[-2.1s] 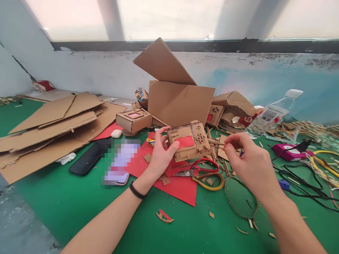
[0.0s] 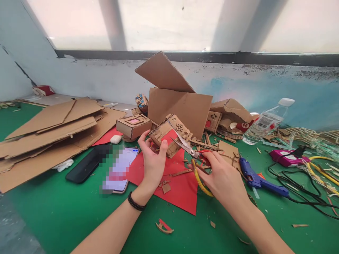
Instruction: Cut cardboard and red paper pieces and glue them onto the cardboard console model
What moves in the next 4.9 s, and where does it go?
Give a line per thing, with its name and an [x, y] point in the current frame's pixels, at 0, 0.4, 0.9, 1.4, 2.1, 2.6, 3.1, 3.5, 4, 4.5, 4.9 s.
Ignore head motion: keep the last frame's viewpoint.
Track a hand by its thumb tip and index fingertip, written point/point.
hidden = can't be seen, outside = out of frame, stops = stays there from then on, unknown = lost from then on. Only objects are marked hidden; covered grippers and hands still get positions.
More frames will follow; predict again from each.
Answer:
scissors with red and yellow handles: [195, 155] [194, 154] [195, 157] [194, 156] [196, 156] [196, 155] [198, 157] [197, 157] [194, 158] [195, 160] [197, 162]
right hand: [198, 164]/[201, 159] [199, 165]/[203, 159] [192, 164]/[197, 164] [195, 166]/[200, 161] [201, 165]/[207, 159] [200, 165]/[206, 160] [201, 166]/[208, 162] [201, 167]/[205, 162] [197, 167]/[200, 162] [192, 165]/[195, 166] [191, 167]/[193, 169]

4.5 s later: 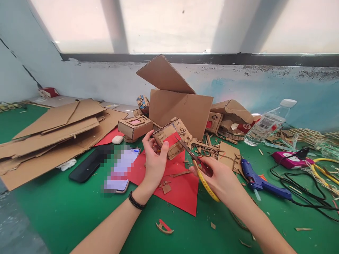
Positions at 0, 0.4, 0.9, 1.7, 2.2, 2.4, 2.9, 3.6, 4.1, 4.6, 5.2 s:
cardboard console model with red screen: [173, 138] [175, 140] [176, 141] [176, 141] [174, 139] [181, 144] [187, 147] [185, 150] [186, 151] [186, 152] [193, 152]
scissors with red and yellow handles: [195, 160] [197, 163] [197, 162] [202, 161] [199, 185] [202, 184] stops
blue hot glue gun: [258, 181] [258, 181] [258, 181] [258, 181] [258, 181] [258, 181] [258, 181] [258, 181] [258, 181] [258, 181] [252, 177]
left hand: [166, 141]/[154, 132] [169, 142]/[157, 131] [170, 142]/[158, 131] [170, 142]/[158, 131] [168, 141]/[156, 131] [175, 145]/[163, 133] [181, 150]/[171, 136] [180, 151]/[170, 139] [181, 153]/[173, 139] [179, 151]/[172, 138] [183, 149]/[179, 133]
right hand: [192, 166]/[195, 167] [192, 167]/[193, 170] [190, 168]/[195, 174] [193, 169]/[203, 177] [207, 183]/[205, 185] [204, 164]/[199, 157] [191, 167]/[187, 152] [196, 163]/[191, 155] [194, 163]/[189, 152] [203, 159]/[198, 150] [264, 184]/[252, 173]

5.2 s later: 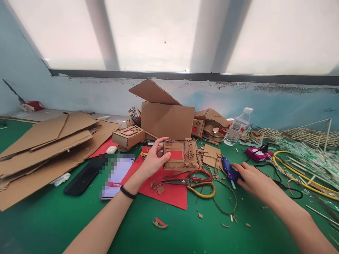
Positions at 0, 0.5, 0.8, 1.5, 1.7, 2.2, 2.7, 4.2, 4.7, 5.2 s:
cardboard console model with red screen: [180, 155] [179, 148] [182, 153] [184, 155] [184, 155] [185, 156] [185, 156] [185, 156] [184, 155] [176, 148]
blue hot glue gun: [231, 172] [246, 147] [220, 156] [213, 162] [213, 162] [211, 162] [209, 163] [209, 164] [210, 170] [228, 176]
left hand: [172, 153]/[168, 139] [171, 147]/[166, 138] [176, 152]/[169, 142] [179, 158]/[174, 144] [179, 158]/[174, 144] [179, 160]/[176, 145] [179, 161]/[176, 145] [179, 160]/[176, 145] [178, 158]/[173, 144] [171, 149]/[163, 139]
right hand: [241, 177]/[231, 169] [242, 159]/[245, 148] [212, 159]/[208, 158] [207, 165]/[207, 173] [207, 165]/[206, 173] [205, 165]/[209, 178] [203, 166]/[210, 177] [205, 167]/[205, 172] [205, 173]/[208, 175] [235, 181]/[229, 175]

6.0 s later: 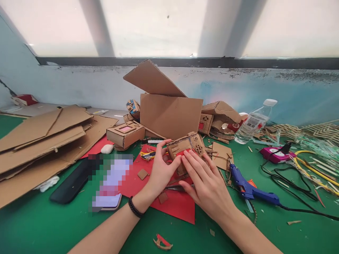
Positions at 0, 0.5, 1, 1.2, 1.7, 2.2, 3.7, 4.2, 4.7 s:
cardboard console model with red screen: [186, 150] [187, 151] [188, 152] [189, 154] stops
right hand: [182, 179]/[182, 157] [184, 182]/[179, 162] [192, 175]/[190, 159] [194, 172]/[194, 155] [194, 174]/[191, 157] [192, 174]/[192, 156] [187, 179]/[182, 163] [192, 173]/[190, 156] [190, 176]/[186, 158]

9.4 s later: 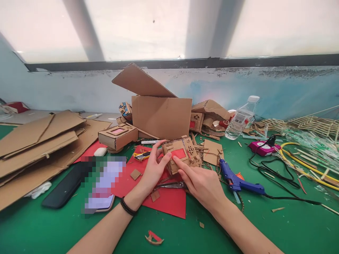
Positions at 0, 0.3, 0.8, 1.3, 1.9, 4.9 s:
left hand: [171, 151]/[166, 141] [171, 152]/[165, 142] [173, 154]/[167, 143] [174, 157]/[168, 144] [174, 155]/[166, 141] [165, 151]/[160, 143]

